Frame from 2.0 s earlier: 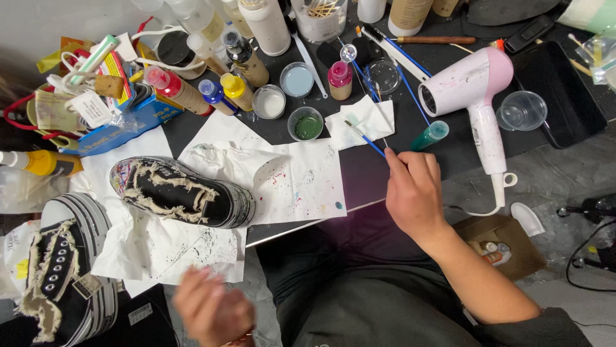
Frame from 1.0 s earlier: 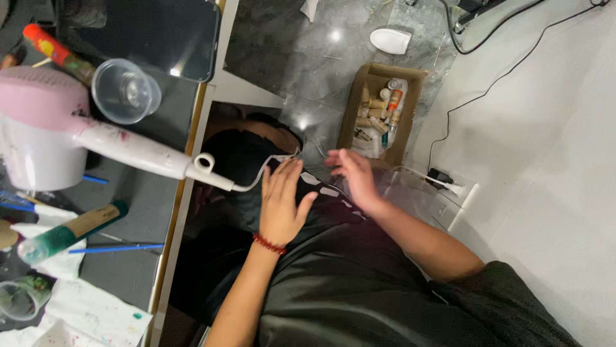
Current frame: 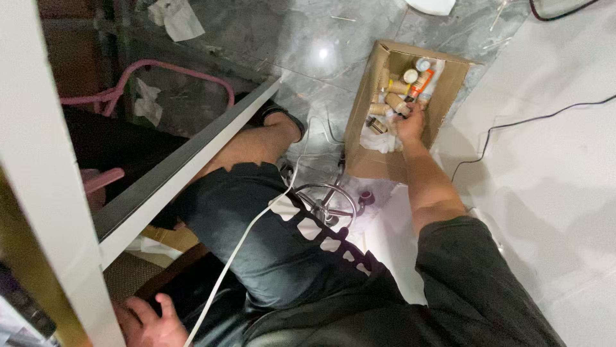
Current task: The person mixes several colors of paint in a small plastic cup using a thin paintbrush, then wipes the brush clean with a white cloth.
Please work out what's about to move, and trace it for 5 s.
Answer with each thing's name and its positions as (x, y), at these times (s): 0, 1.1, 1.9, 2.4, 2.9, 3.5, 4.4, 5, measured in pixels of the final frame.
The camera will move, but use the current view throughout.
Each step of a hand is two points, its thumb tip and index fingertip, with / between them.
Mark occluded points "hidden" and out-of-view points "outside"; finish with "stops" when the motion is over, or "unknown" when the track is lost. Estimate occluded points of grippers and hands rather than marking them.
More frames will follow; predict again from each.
orange paint bottle: (422, 83) (422, 83) (422, 83) (422, 83) (422, 83) (422, 83) (427, 68) (438, 78)
dark paint bottle with tan label: (398, 104) (377, 128) (364, 143) hidden hidden (383, 140) stops
left hand: (119, 331)/(118, 304) (120, 342)/(118, 313) (289, 302)/(283, 286) (282, 303)/(274, 290) (288, 302)/(284, 290) (297, 300)/(295, 288) (313, 312)/(314, 301) (308, 330)/(309, 322)
right hand: (386, 94)/(405, 75) (383, 124)/(368, 104) (342, 131)/(354, 124) (341, 93)/(341, 67) (363, 105)/(373, 85) (386, 104)/(397, 90) (397, 90)/(416, 65) (425, 96)/(437, 88)

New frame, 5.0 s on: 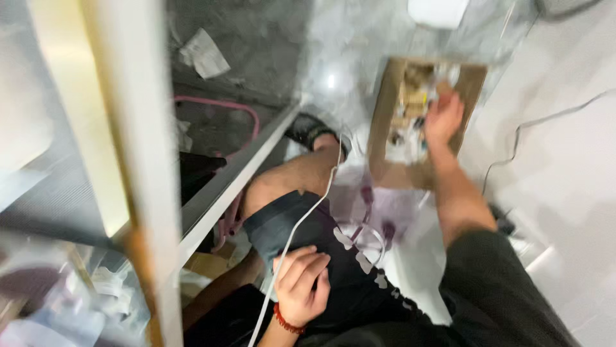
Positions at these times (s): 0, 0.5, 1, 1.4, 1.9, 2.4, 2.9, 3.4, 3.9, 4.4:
left hand: (323, 273)/(327, 262) outside outside outside outside outside outside outside outside outside
right hand: (435, 94)/(447, 88) outside/(373, 345) outside outside outside outside outside outside outside outside

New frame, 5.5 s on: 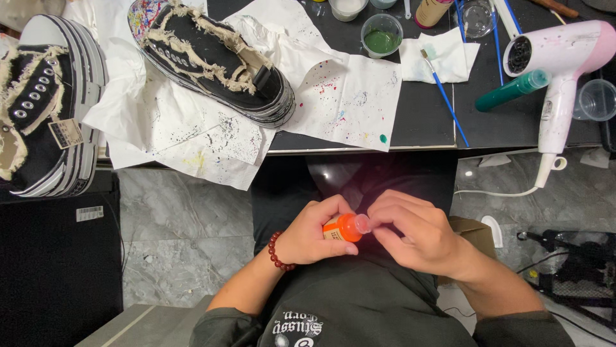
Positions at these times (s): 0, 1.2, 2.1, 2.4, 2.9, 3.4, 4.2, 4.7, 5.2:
orange paint bottle: (344, 228) (336, 224) (344, 211) (343, 214) (344, 206) (331, 196) (331, 232) (312, 200) (245, 215)
left hand: (357, 251)/(349, 222) (338, 226)/(351, 224) (363, 228)/(348, 204) (363, 228)/(346, 197) (357, 218)/(340, 192) (344, 210)/(333, 180) (334, 217)/(350, 231) (305, 197)/(322, 191) (265, 212)/(247, 202)
right hand: (369, 228)/(373, 220) (357, 225)/(362, 217) (362, 206)/(370, 200) (361, 215)/(374, 205) (364, 205)/(393, 181) (371, 197)/(372, 186) (366, 230)/(354, 217) (353, 195)/(354, 197) (280, 216)/(272, 201)

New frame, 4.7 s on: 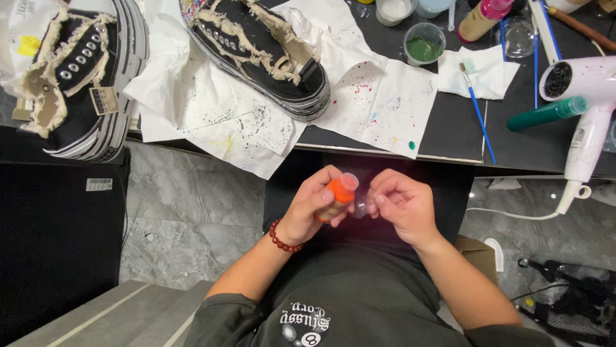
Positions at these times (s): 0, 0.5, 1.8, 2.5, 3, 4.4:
orange paint bottle: (336, 197) (258, 205) (395, 179) (396, 185) (406, 184) (405, 18)
left hand: (330, 193)/(345, 189) (279, 204)/(261, 193) (406, 193)/(396, 164) (397, 200)/(401, 177) (412, 192)/(409, 192) (386, 3)/outside
right hand: (375, 197)/(375, 199) (296, 209)/(289, 194) (424, 166)/(408, 151) (404, 189)/(409, 169) (430, 176)/(411, 154) (452, 114)/(445, 108)

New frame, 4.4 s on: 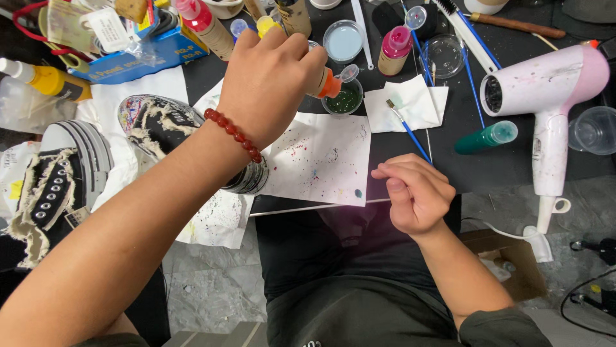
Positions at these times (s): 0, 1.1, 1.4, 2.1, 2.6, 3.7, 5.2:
orange paint bottle: (321, 83) (333, 80) (328, 80) (306, 72) (264, 64) (469, 103) (498, 88)
teal paint bottle: (485, 138) (485, 138) (485, 138) (485, 138) (485, 138) (609, 116) (545, 30)
magenta paint bottle: (394, 51) (394, 51) (394, 51) (394, 51) (394, 51) (394, 51) (416, 53)
left hand: (299, 73)/(307, 67) (312, 62)/(315, 59) (304, 67)/(310, 63) (318, 99)/(312, 54) (296, 84)/(249, 3) (472, 125)/(480, 89) (337, 272)/(335, 272)
right hand: (390, 171)/(385, 163) (389, 178)/(382, 171) (390, 180)/(384, 172) (387, 179)/(381, 175) (383, 181)/(379, 179) (599, 117)/outside (407, 65)/(444, 18)

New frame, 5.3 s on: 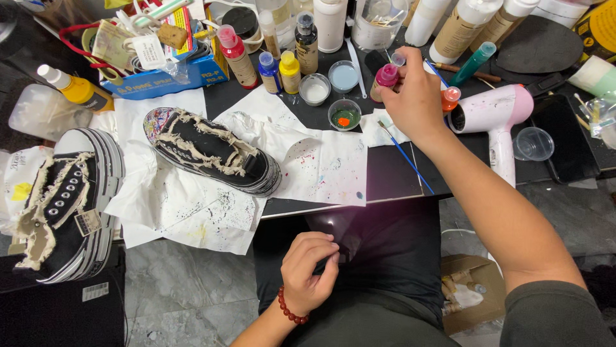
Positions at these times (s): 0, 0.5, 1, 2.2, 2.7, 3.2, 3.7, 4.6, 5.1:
thin blue paintbrush: (405, 156) (405, 156) (402, 153) (394, 162) (386, 176) (398, 177) (426, 228) (418, 266) (421, 257)
small plastic cup of green paint: (345, 116) (345, 116) (347, 118) (345, 162) (342, 160) (345, 166) (362, 220) (362, 251) (362, 250)
left hand: (335, 252)/(335, 249) (351, 206)/(343, 191) (354, 139)/(333, 86) (343, 184)/(331, 143) (340, 184)/(328, 142) (346, 189)/(327, 150) (364, 241)/(327, 204) (366, 266)/(325, 231) (368, 266)/(328, 233)
right hand: (379, 87)/(397, 57) (381, 85)/(391, 52) (398, 163)/(408, 152) (366, 152)/(370, 152) (358, 163)/(361, 161) (364, 169)/(369, 164) (388, 226)/(389, 223) (389, 258)/(387, 253) (383, 256)/(387, 252)

